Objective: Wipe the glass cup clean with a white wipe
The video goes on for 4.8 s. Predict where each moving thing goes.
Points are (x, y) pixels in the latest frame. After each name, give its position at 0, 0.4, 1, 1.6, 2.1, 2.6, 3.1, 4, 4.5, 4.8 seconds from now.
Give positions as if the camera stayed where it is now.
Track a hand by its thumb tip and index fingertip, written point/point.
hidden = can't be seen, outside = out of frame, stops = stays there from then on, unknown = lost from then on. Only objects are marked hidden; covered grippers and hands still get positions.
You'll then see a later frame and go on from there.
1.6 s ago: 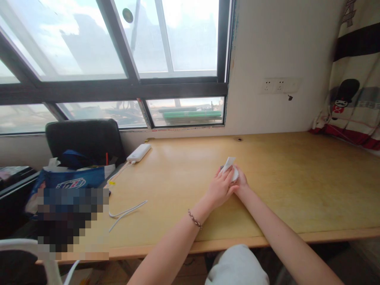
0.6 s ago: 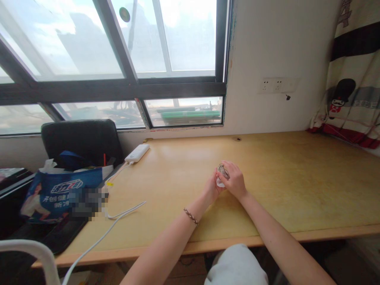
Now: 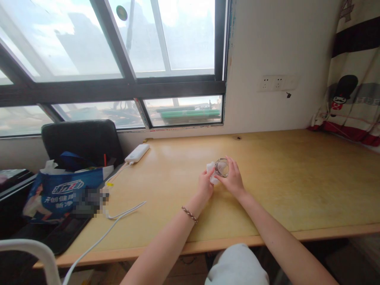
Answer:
small clear glass cup: (222, 167) (222, 168) (221, 166) (221, 165) (223, 165) (229, 170) (227, 172) (228, 176) (236, 168) (234, 166)
white wipe: (211, 172) (213, 172) (217, 177) (214, 175) (213, 160) (220, 163) (219, 163) (224, 162) (225, 162) (219, 163)
left hand: (215, 168)/(216, 166) (218, 168)/(220, 167) (220, 171)/(223, 172) (217, 169)/(220, 169) (214, 165)/(217, 159) (220, 169)/(225, 163) (217, 168)/(223, 165) (226, 175)/(232, 167) (228, 179)/(233, 168) (225, 173)/(229, 165)
right hand: (216, 175)/(227, 156) (218, 174)/(224, 158) (218, 175)/(226, 156) (217, 174)/(226, 157) (224, 167)/(227, 158) (237, 162)/(227, 166) (235, 162)/(223, 165) (231, 162)/(222, 169) (242, 161)/(234, 163) (244, 160)/(233, 162)

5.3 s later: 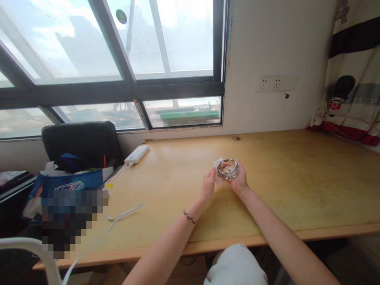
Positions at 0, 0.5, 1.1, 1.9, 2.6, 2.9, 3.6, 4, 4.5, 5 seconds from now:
small clear glass cup: (228, 169) (229, 169) (221, 170) (217, 167) (260, 149) (261, 149) stops
white wipe: (217, 168) (217, 166) (212, 165) (210, 164) (215, 171) (216, 171) (218, 169) (219, 171) (226, 168) (225, 169)
left hand: (216, 167)/(224, 168) (216, 167)/(223, 171) (230, 183)/(222, 165) (222, 176)/(216, 163) (212, 166)/(214, 167) (211, 165)/(216, 167) (209, 165)/(214, 166) (209, 166)/(212, 165) (216, 168)/(216, 166) (223, 176)/(223, 170)
right hand: (237, 161)/(226, 164) (238, 161)/(226, 164) (233, 163)/(225, 167) (217, 174)/(219, 172) (258, 154)/(262, 154) (260, 154)/(264, 153) unknown

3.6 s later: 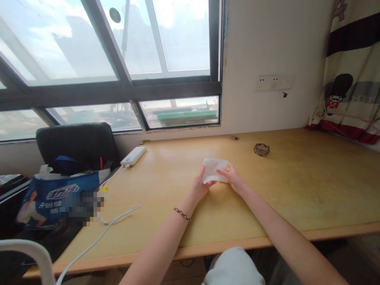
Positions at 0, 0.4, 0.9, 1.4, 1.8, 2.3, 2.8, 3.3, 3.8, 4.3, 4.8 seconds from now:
white wipe: (215, 170) (217, 172) (223, 169) (222, 170) (216, 172) (218, 175) (218, 174) (219, 171) (219, 172) (222, 171) (222, 181)
left hand: (205, 166)/(211, 167) (206, 167)/(209, 166) (213, 169)/(213, 167) (220, 177)/(220, 171) (216, 173)/(215, 167) (214, 171)/(207, 163) (214, 172)/(214, 168) (213, 173)/(213, 168) (209, 176)/(211, 172) (210, 175)/(213, 173) (219, 176)/(220, 177)

